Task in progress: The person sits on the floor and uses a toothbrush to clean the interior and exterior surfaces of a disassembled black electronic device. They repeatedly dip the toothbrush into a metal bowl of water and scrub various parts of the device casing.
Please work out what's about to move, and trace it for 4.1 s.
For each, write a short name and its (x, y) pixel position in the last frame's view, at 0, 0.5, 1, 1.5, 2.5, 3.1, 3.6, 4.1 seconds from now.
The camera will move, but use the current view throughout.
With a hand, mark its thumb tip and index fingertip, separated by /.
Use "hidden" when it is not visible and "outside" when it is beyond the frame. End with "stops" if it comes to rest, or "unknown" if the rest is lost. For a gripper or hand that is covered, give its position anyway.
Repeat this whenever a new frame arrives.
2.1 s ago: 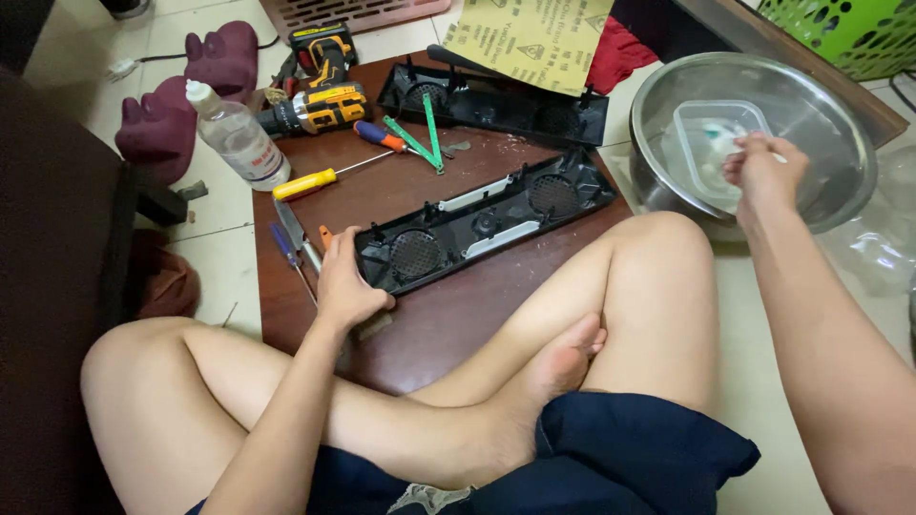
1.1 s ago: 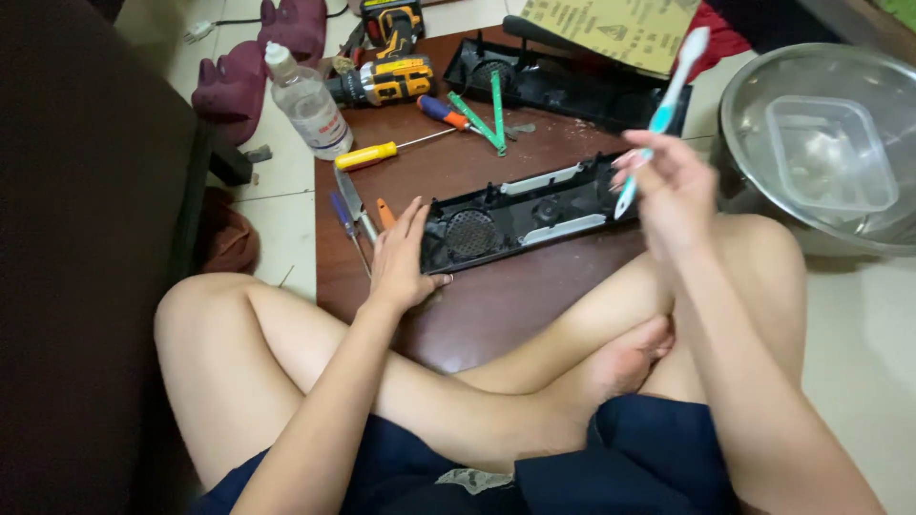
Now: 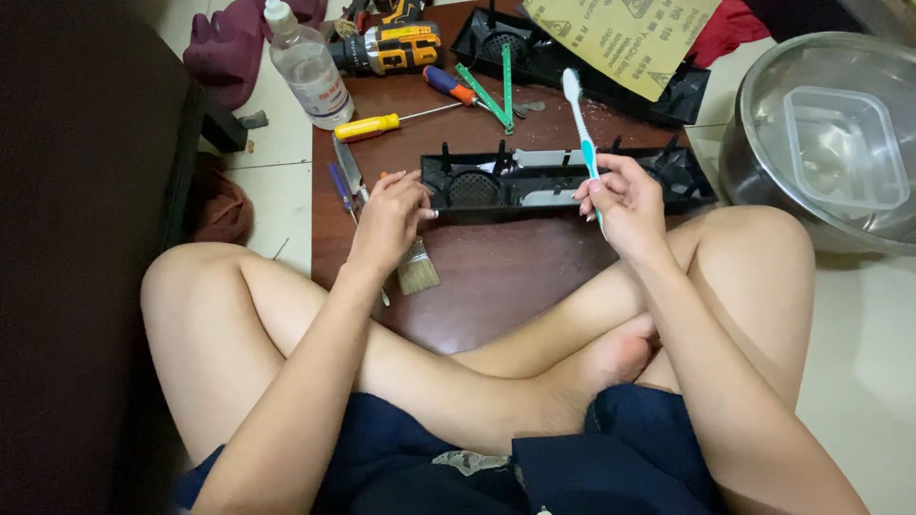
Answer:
white and teal toothbrush: (588, 150) (582, 153) (549, 175) (544, 188) (527, 223) (534, 222) (530, 212) (531, 213)
black speaker casing panel with silver trim: (561, 183) (556, 191) (565, 187) (558, 183) (523, 165) stops
left hand: (427, 211)/(424, 204) (449, 213)/(428, 188) (453, 257)/(432, 167) (450, 249)/(425, 178) (433, 238)/(396, 169) (435, 237)/(399, 170) stops
right hand: (591, 181)/(589, 159) (587, 178)/(584, 162) (562, 196)/(558, 190) (557, 206)/(546, 183) (552, 237)/(534, 215) (557, 233)/(537, 214) (567, 233)/(534, 208) (565, 231)/(534, 208)

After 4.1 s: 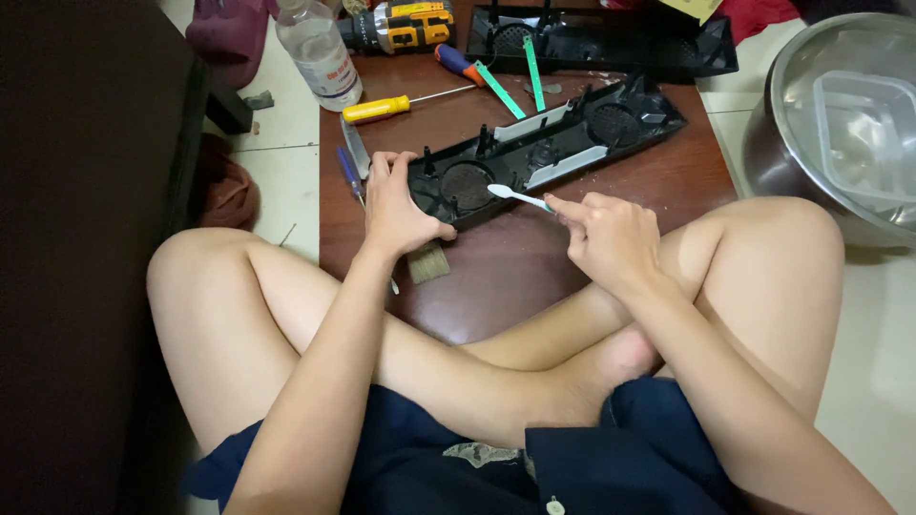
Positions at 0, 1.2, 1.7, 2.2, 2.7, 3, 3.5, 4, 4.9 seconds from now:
white and teal toothbrush: (544, 205) (519, 226) (518, 227) (532, 198) (538, 192) (542, 190) (551, 187) (573, 164) (522, 190)
black speaker casing panel with silver trim: (542, 153) (555, 156) (554, 154) (558, 139) (563, 157) (564, 160) (573, 142) (525, 134) (532, 127)
left hand: (448, 230)/(415, 158) (462, 233)/(427, 160) (460, 232)/(426, 159) (462, 192)/(428, 167) (462, 215)/(436, 157) (429, 198)/(439, 121) (455, 177)/(440, 154) (420, 172)/(408, 171) (426, 180)/(405, 169)
right hand: (579, 224)/(548, 199) (536, 236)/(521, 219) (529, 236)/(517, 218) (545, 213)/(540, 192) (551, 209)/(548, 187) (553, 207)/(550, 185) (560, 201)/(560, 182) (580, 190)/(580, 158) (546, 217)/(521, 180)

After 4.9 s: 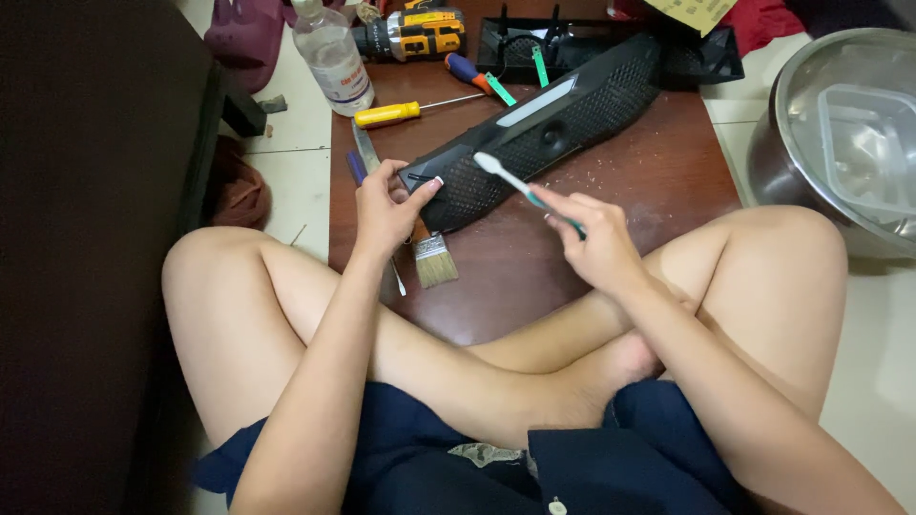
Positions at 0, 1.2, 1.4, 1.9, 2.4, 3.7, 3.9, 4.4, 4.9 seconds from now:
white and teal toothbrush: (531, 195) (526, 203) (527, 202) (528, 199) (531, 199) (529, 205) (523, 211) (518, 218) (538, 200)
left hand: (435, 184)/(415, 173) (446, 214)/(417, 171) stops
right hand: (555, 221)/(531, 185) (570, 228)/(532, 197) (568, 224)/(535, 194) (573, 225)/(534, 193) (578, 226)/(537, 193) (580, 233)/(538, 199) (566, 232)/(530, 206) (569, 243)/(524, 212) (577, 225)/(546, 197)

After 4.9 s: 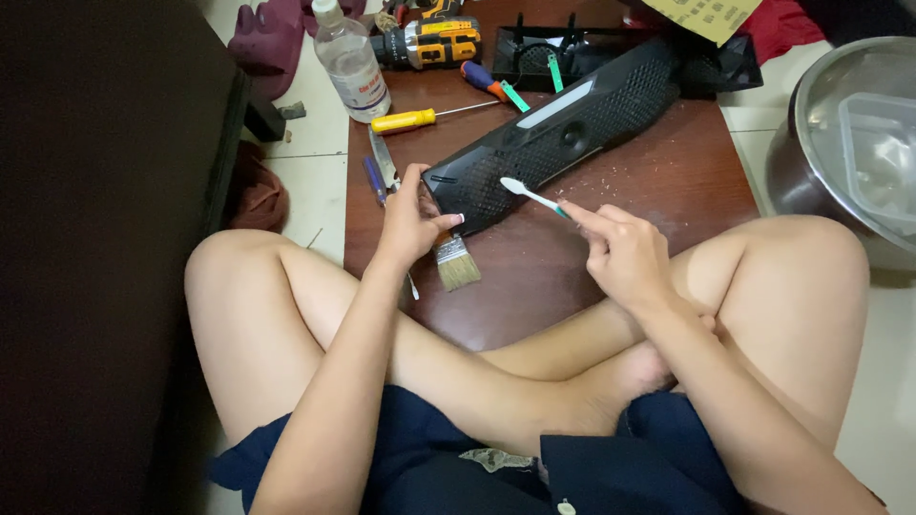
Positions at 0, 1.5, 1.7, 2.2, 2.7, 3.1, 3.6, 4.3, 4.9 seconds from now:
white and teal toothbrush: (555, 207) (558, 207) (550, 225) (556, 212) (561, 208) (538, 233) (534, 231) (543, 205) outside
right hand: (595, 233)/(564, 204) (598, 233)/(566, 202) (590, 245)/(556, 220) (593, 236)/(563, 206) (599, 233)/(568, 203) (591, 255)/(543, 227) (586, 252)/(538, 225) (588, 233)/(551, 199) outside

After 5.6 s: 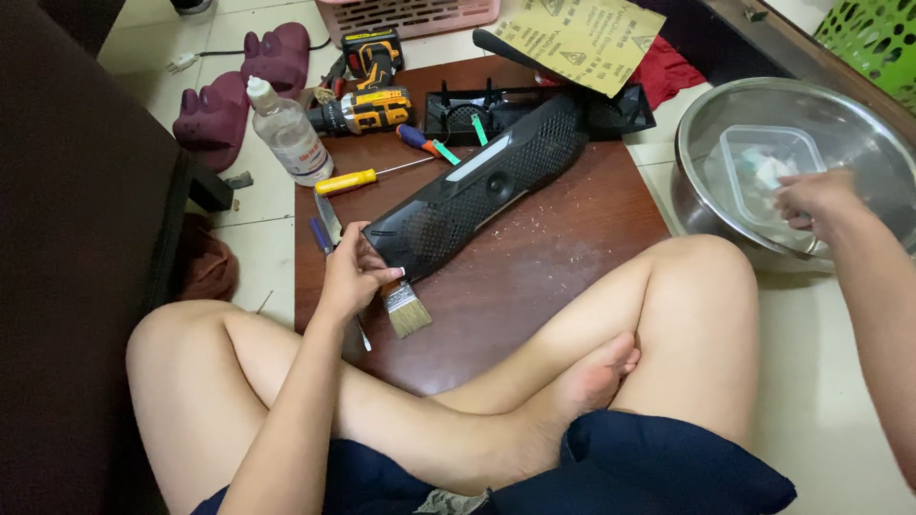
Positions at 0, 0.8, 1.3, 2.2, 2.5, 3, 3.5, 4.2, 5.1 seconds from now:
white and teal toothbrush: (784, 186) (767, 186) (785, 157) (489, 231) (485, 234) (481, 232) (475, 228) (489, 217) (480, 230)
right hand: (776, 199)/(774, 185) (777, 198)/(778, 185) (781, 179)/(783, 163) (506, 242)/(501, 228) (503, 243)/(497, 232) (498, 236)/(494, 225) (490, 241)/(483, 229) (504, 228)/(499, 216) (496, 238)/(490, 225)

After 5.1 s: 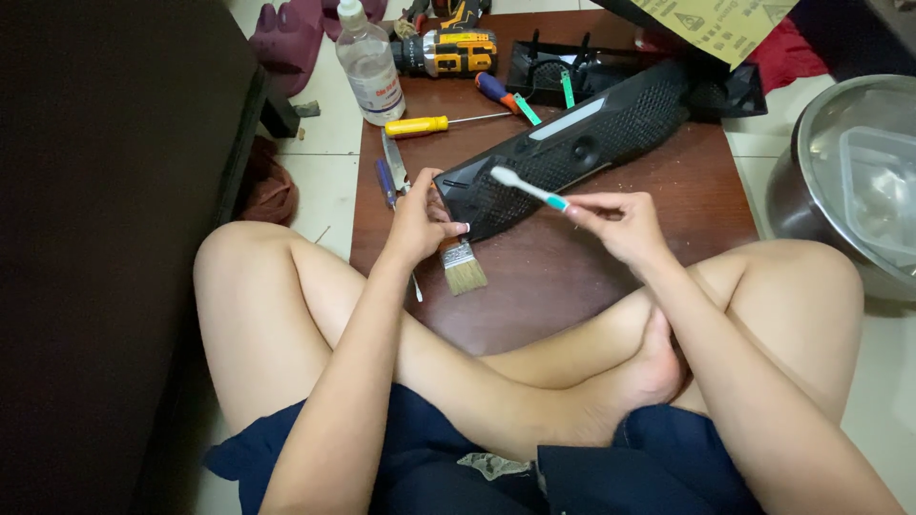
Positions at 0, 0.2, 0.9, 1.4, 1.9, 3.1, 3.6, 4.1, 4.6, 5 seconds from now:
white and teal toothbrush: (554, 202) (558, 197) (539, 220) (547, 234) (549, 235) (540, 235) (545, 241) (550, 241) (553, 239) (559, 231)
right hand: (570, 213)/(565, 198) (569, 215)/(564, 199) (562, 228)/(558, 211) (567, 237)/(563, 219) (569, 238)/(566, 222) (558, 237)/(554, 217) (562, 243)/(561, 227) (566, 244)/(566, 228) (568, 241)/(569, 226) (573, 238)/(573, 223)

